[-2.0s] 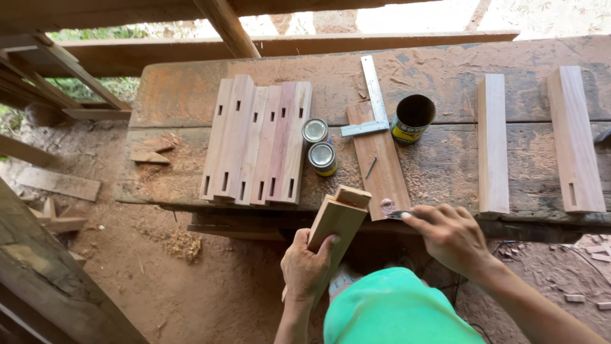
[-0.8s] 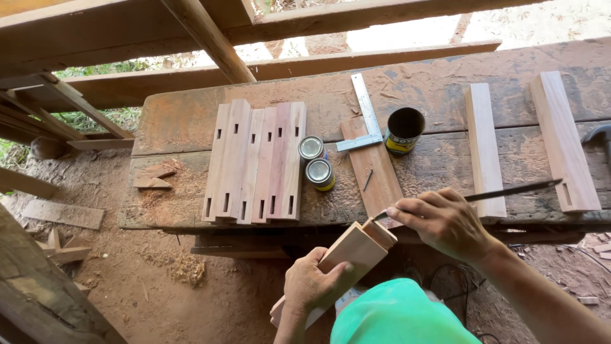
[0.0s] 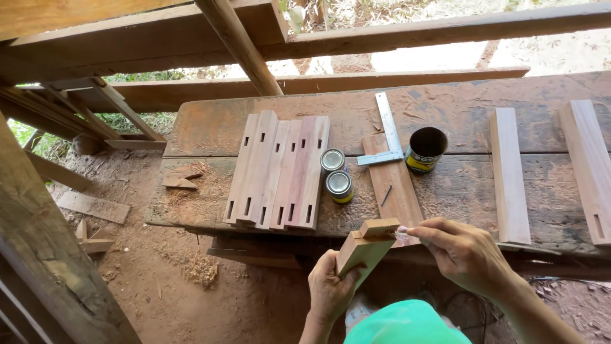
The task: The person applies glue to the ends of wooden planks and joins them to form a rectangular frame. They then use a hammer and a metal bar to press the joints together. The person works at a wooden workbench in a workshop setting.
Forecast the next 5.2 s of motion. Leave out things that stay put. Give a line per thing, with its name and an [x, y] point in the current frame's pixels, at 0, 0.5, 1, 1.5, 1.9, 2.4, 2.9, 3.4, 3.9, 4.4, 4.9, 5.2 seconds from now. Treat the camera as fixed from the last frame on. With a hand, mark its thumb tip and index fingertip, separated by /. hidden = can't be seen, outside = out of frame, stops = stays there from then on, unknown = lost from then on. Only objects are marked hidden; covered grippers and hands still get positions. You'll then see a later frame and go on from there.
wooden plank with tenon ends: [357, 260] [353, 257] [355, 252] [361, 257] [360, 253] [368, 248] [366, 244] [356, 241] [368, 251] [362, 255] [363, 253] [367, 260]
thin metal blade: [482, 243] [477, 247] [474, 261] [485, 248] [527, 238] [473, 260] [487, 264] [468, 284] [439, 243] [456, 259] [458, 257] [452, 241]
left hand: [361, 269]/[348, 263] [370, 258]/[349, 260] [372, 250]/[351, 253] [377, 256]/[356, 255] [380, 255]/[358, 251] [376, 247]/[366, 235] [373, 246]/[365, 231] [367, 241]/[366, 225] [374, 254]/[365, 238] [369, 254]/[362, 241] [370, 254]/[361, 239] [374, 262]/[367, 246]
right hand: [427, 243]/[411, 233] [428, 245]/[413, 237] [424, 251]/[412, 248] [429, 245]/[415, 239] [462, 228]/[447, 223] [421, 244]/[409, 230] [437, 246]/[423, 232] [422, 256]/[407, 237] [411, 238]/[407, 223] [427, 238]/[418, 226] [434, 239]/[435, 227] [418, 238]/[411, 226]

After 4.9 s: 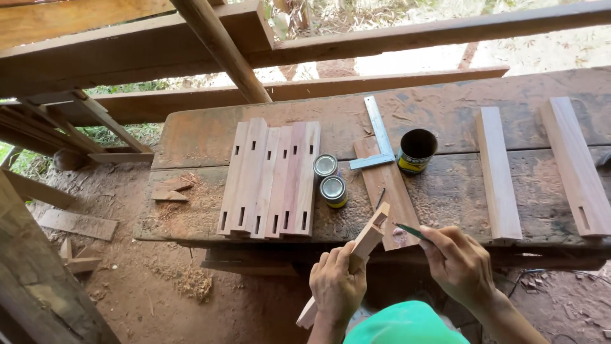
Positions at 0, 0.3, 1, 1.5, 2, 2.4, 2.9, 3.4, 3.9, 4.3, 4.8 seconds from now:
wooden plank with tenon ends: [355, 256] [360, 263] [351, 255] [345, 259] [341, 255] [353, 246] [357, 246] [352, 239] stops
thin metal blade: [449, 256] [442, 240] [492, 255] [505, 249] [514, 245] [521, 243] [460, 273] [461, 292] [479, 267] [485, 270] [474, 271]
left hand: [362, 257]/[353, 242] [367, 265]/[359, 249] [358, 257]/[352, 242] [360, 259]/[354, 243] [357, 258]/[354, 241] [349, 261]/[348, 242] [363, 256]/[353, 242] [358, 247]/[356, 230] [354, 246]/[351, 226] [356, 247]/[353, 226] [356, 244]/[357, 224]
right hand: [425, 239]/[425, 227] [409, 238]/[402, 227] [436, 243]/[437, 228] [435, 234]/[425, 229] [437, 232]/[430, 227] [479, 237]/[476, 216] [412, 270]/[407, 246] [416, 272]/[404, 242] [426, 260]/[416, 241] [436, 263]/[421, 246] [430, 269]/[415, 253]

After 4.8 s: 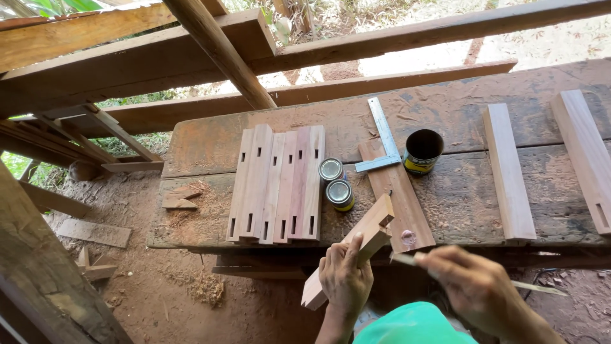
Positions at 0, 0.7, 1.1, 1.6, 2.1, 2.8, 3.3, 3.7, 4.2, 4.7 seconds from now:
wooden plank with tenon ends: [355, 247] [357, 251] [358, 249] [348, 248] [289, 276] [291, 315] [464, 258] [571, 244] [607, 218] outside
thin metal blade: [477, 275] [484, 280] [480, 276] [451, 229] [438, 271] [429, 219] [420, 223] stops
mortised wooden post: [509, 172] [509, 172] [509, 172] [509, 172] [509, 172] [509, 172] [509, 172] [509, 172] [509, 172] [493, 172]
left hand: [361, 250]/[360, 229] [366, 255]/[363, 235] [365, 251]/[362, 232] [349, 259]/[345, 241] [298, 287]/[278, 284] [294, 308]/[276, 305] [440, 257]/[437, 253] [532, 229]/[531, 228] [530, 221]/[522, 209] [513, 223]/[483, 210]
right hand: [435, 273]/[419, 256] [434, 269]/[418, 249] [432, 262]/[419, 241] [451, 235]/[450, 241] [440, 280]/[435, 268] [445, 240]/[444, 226] [590, 314]/[576, 303] outside [602, 264]/outside outside

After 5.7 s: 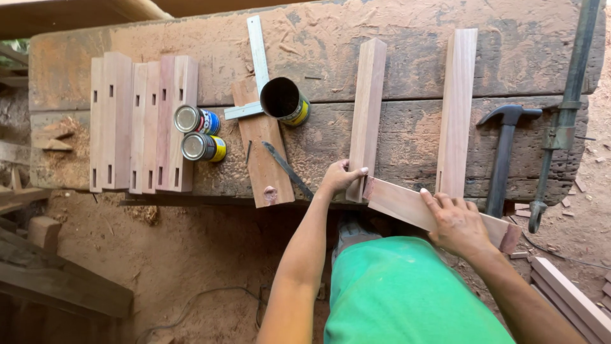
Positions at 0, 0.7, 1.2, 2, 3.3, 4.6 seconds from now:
wooden plank with tenon ends: [439, 214] [413, 200] [414, 194] [400, 191] [389, 188] [392, 183]
mortised wooden post: [367, 119] [361, 117] [366, 109] [359, 117] [359, 117] [344, 109]
mortised wooden post: [456, 117] [456, 117] [456, 117] [465, 123] [464, 124] [471, 118]
left hand: [365, 173]/[356, 167] [356, 165]/[346, 161] [366, 180]/[356, 158] [379, 197]/[401, 172] [375, 198]/[387, 171] [328, 172]/[323, 166]
right hand: [432, 234]/[426, 193] [405, 219]/[399, 177] [403, 212]/[401, 172] [453, 161]/[482, 156] [464, 164]/[466, 168] [462, 207]/[474, 192]

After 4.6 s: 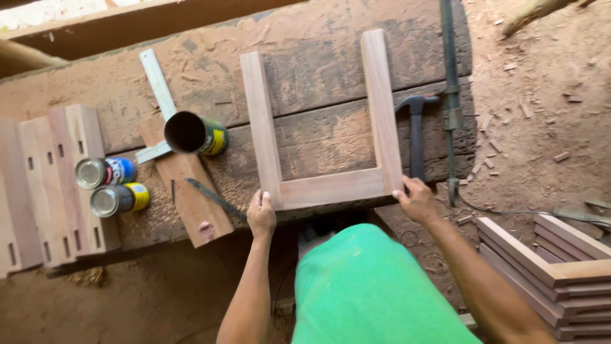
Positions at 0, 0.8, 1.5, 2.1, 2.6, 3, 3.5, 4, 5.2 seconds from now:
wooden plank with tenon ends: [330, 188] [342, 189] [338, 188] [337, 188] [343, 191] [342, 191] [346, 184] [346, 178] [336, 187]
mortised wooden post: [262, 131] [265, 135] [266, 133] [268, 134] [269, 137] [272, 132] [274, 123] [273, 119] [268, 127]
mortised wooden post: [382, 112] [386, 112] [382, 112] [388, 112] [387, 115] [391, 115] [392, 106] stops
black claw hammer: [416, 148] [416, 148] [416, 148] [416, 148] [440, 149] [394, 213] [364, 232] [368, 227] [471, 213]
left hand: [267, 193]/[261, 188] [287, 213]/[271, 187] [289, 219]/[271, 189] [279, 198]/[265, 188] [300, 200]/[281, 196] [297, 197]/[276, 193] [297, 193]/[280, 189] [296, 191]/[280, 187] [374, 160]/[363, 167]
right hand: [396, 194]/[402, 178] [388, 206]/[414, 176] [379, 205]/[411, 176] [431, 176]/[441, 165] [433, 155]/[434, 145] [398, 227]/[393, 208] [339, 240]/[336, 223] [340, 235]/[340, 218] [435, 224]/[436, 211]

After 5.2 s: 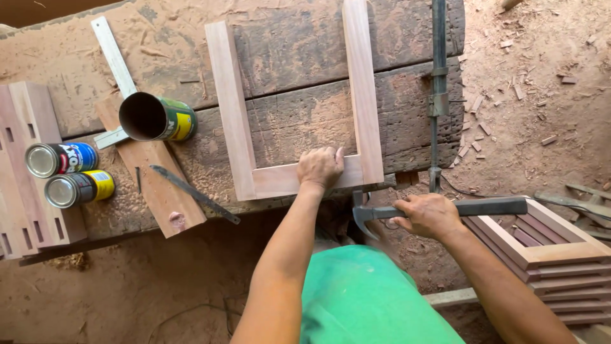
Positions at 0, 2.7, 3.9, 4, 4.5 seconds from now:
mortised wooden post: [363, 91] [351, 82] stops
black claw hammer: [437, 209] [383, 32] stops
long metal bar clamp: [439, 76] [498, 4] [307, 176] [313, 171] [299, 177]
left hand: [342, 151]/[331, 158] [309, 233]/[302, 230] [271, 169]/[277, 173] [271, 167]/[279, 170] [279, 166]/[281, 173]
right hand: [400, 219]/[403, 206] [485, 66]/[485, 78] [351, 173]/[358, 160] [359, 169]/[363, 158] [373, 172]/[367, 158]

